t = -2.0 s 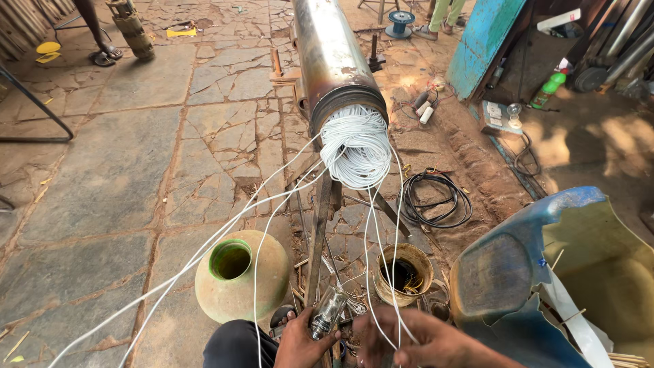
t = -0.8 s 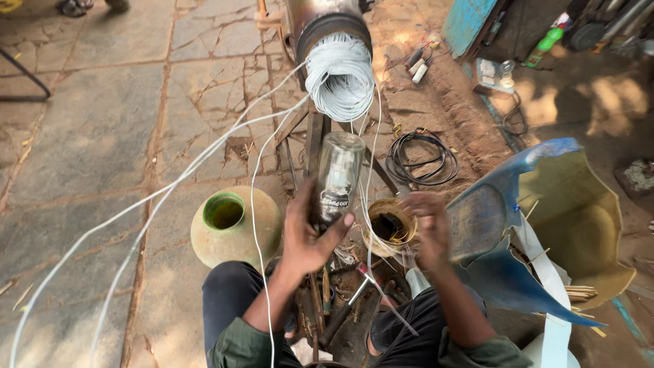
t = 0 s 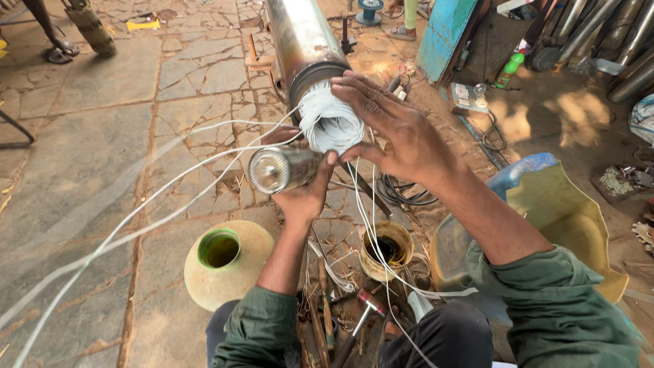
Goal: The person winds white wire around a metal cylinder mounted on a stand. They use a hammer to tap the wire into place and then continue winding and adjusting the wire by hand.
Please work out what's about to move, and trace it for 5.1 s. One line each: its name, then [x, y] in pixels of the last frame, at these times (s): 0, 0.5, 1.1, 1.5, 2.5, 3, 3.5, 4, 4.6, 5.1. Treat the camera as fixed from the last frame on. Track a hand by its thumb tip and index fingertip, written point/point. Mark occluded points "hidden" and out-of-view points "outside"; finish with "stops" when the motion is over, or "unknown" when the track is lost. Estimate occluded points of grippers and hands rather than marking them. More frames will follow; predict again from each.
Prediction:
clear glass bottle: [284, 170] [269, 150] [274, 163] [280, 228] [281, 248] [284, 251] [292, 253] [308, 257] [310, 255] [363, 168]
left hand: [333, 152]/[289, 130] [323, 143]/[287, 127] [318, 156]/[292, 145] [315, 232]/[306, 230] [309, 251]/[303, 251] [311, 255]/[302, 253] [313, 257]/[303, 252] [302, 261]/[313, 269] [291, 263]/[310, 247] [316, 274]/[332, 267]
right hand: [342, 161]/[338, 86] [340, 155]/[341, 85] [348, 130]/[336, 82] [348, 137]/[331, 92] [345, 133]/[362, 117] [336, 124]/[342, 102] [384, 175]/[392, 150] [326, 299]/[322, 268] [335, 306]/[323, 289] [408, 240]/[404, 226]

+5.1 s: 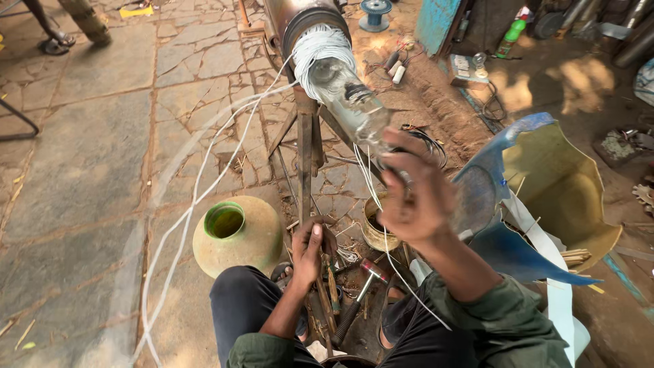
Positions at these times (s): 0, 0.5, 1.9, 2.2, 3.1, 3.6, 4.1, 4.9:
clear glass bottle: [354, 105] [330, 92] [386, 56] [401, 57] [387, 64] stops
white winding wire: [319, 56] [319, 56] [363, 65] [378, 51] [385, 51] [392, 51] [382, 72] [385, 59]
metal cylinder: [301, 12] [301, 12] outside outside outside stops
left hand: [317, 226]/[333, 222] [321, 230]/[334, 229] [372, 194]/[393, 190] [332, 148]/[335, 124] [469, 46]/[455, 13] [395, 57]/[401, 3] [369, 42]/[385, 33] [366, 42]/[383, 33]
right hand: [396, 168]/[392, 154] [334, 139]/[354, 93] [419, 85]/[428, 84] [426, 77]/[435, 60] [471, 62]/[479, 1] [469, 12]/[461, 5] [410, 72]/[402, 66] [405, 112]/[411, 92]

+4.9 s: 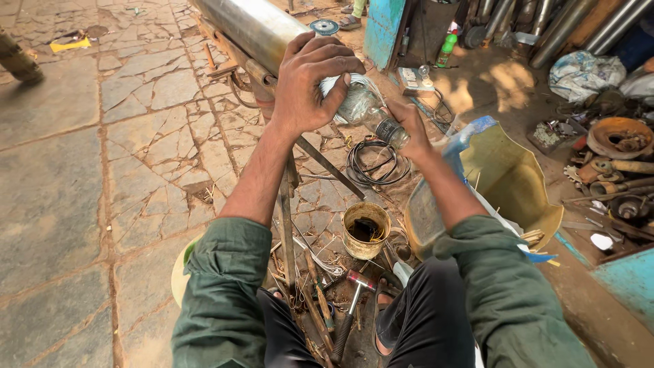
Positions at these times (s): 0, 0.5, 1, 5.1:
red-headed mallet: [353, 305] [353, 305] [353, 305] [355, 212]
white winding wire: [353, 87] [348, 93] [338, 90] [351, 75]
left hand: [343, 79]/[357, 70] [335, 81]/[350, 73] [337, 80]/[349, 60] [302, 84]/[302, 60]
right hand: [377, 132]/[379, 113] [379, 103]/[376, 117] [377, 119]/[366, 118] [362, 221]/[342, 229]

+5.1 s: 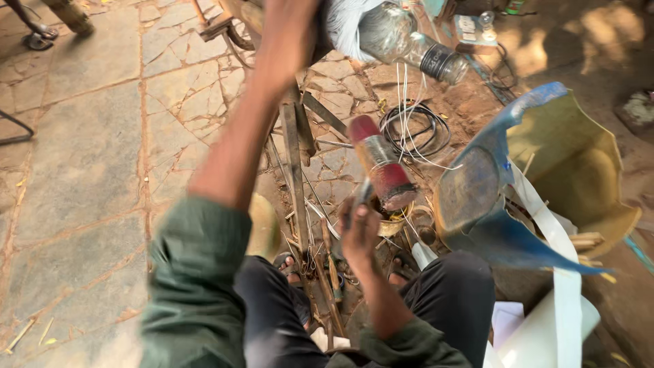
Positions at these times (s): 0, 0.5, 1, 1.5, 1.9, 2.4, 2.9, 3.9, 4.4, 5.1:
clear glass bottle: [407, 43] [407, 43] [407, 43] [407, 43] [407, 43] [407, 43] [378, 56] [354, 72] [247, 121] [247, 121]
red-headed mallet: [366, 188] [287, 173] [296, 160] [328, 138] [342, 142] [287, 112] outside [213, 79] outside outside
white winding wire: [347, 26] [347, 26] [362, 30] [351, 13] [342, 16] [336, 15] [305, 36] [305, 36] [305, 36] [277, 59]
left hand: [302, 33]/outside [301, 216]/[338, 207] [316, 197]/[345, 203] [338, 174]/[363, 178] [351, 173]/[373, 181] [287, 157]/[303, 176] [137, 40]/[173, 79] [192, 135]/[201, 164] outside [305, 84]/[232, 19]
right hand: [361, 205]/[341, 209] [376, 158]/[395, 124] [360, 13]/outside [357, 0]/outside outside [348, 10]/outside [372, 94]/[395, 4] [342, 102]/[364, 5] [308, 88]/[311, 13] [467, 75]/outside

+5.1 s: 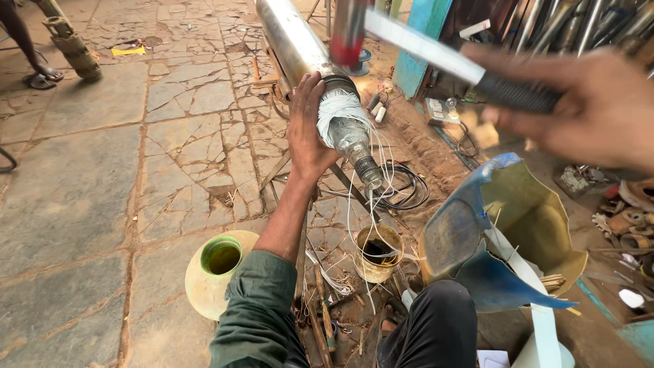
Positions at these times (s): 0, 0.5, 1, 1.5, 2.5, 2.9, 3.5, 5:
red-headed mallet: [429, 51] [416, 85] [445, 82] [432, 128] [371, 169] [378, 178] [461, 209] [508, 233]
white winding wire: [340, 111] [338, 116] [328, 114] [328, 108] [329, 110] [326, 109] [354, 117] [321, 114]
metal cylinder: [296, 46] [304, 43] [314, 42] [322, 44] [328, 60] [322, 62] [314, 36] [308, 54]
left hand: [355, 130]/[319, 85] [356, 130]/[316, 84] [338, 122]/[313, 89] [336, 135]/[302, 79] [331, 132]/[330, 88] [330, 137]/[333, 84] [335, 136]/[373, 100] [354, 181]/[346, 187]
right hand: [485, 122]/[468, 58] [479, 141]/[455, 84] [465, 158]/[464, 104] [446, 198]/[445, 159] [385, 206]/[365, 216] [383, 214]/[362, 224] [458, 226]/[435, 233] [503, 248]/[478, 245]

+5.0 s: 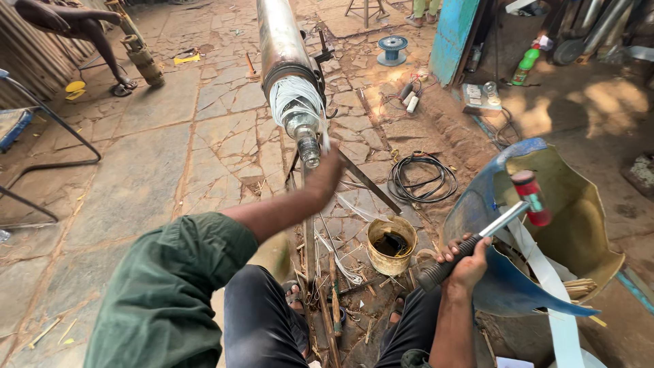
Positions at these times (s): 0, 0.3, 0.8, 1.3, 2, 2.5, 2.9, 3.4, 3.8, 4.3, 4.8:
clear glass bottle: [304, 133] [304, 133] [304, 133] [304, 133] [304, 133] [304, 133] [304, 133] [304, 133] [304, 133] [304, 133] [246, 135]
red-headed mallet: [498, 225] [497, 217] [457, 209] [445, 205] [438, 209] [393, 182] [338, 119] [320, 105] [285, 77] [305, 87] [365, 88]
white winding wire: [297, 102] [280, 105] [249, 107] [197, 104] [233, 112] [262, 104] [262, 108] [260, 110] [262, 102] [262, 112] [256, 101]
left hand: [334, 167]/[326, 174] [295, 178]/[290, 174] [293, 253]/[293, 248] [208, 147]/[201, 149] [261, 166]/[258, 155] [248, 152]/[247, 138] [235, 94]/[232, 84] [236, 85]/[243, 79] [210, 90]/[239, 84] [284, 158]/[217, 90] [271, 126]/[226, 85]
right hand: [491, 240]/[465, 237] [489, 235]/[463, 234] [448, 229]/[428, 234] [438, 227]/[420, 233] [430, 229]/[414, 238] [391, 212]/[383, 212] [355, 175]/[355, 136] [348, 155]/[342, 114] [332, 125]/[318, 85] [350, 127]/[336, 89] [379, 144]/[381, 108]

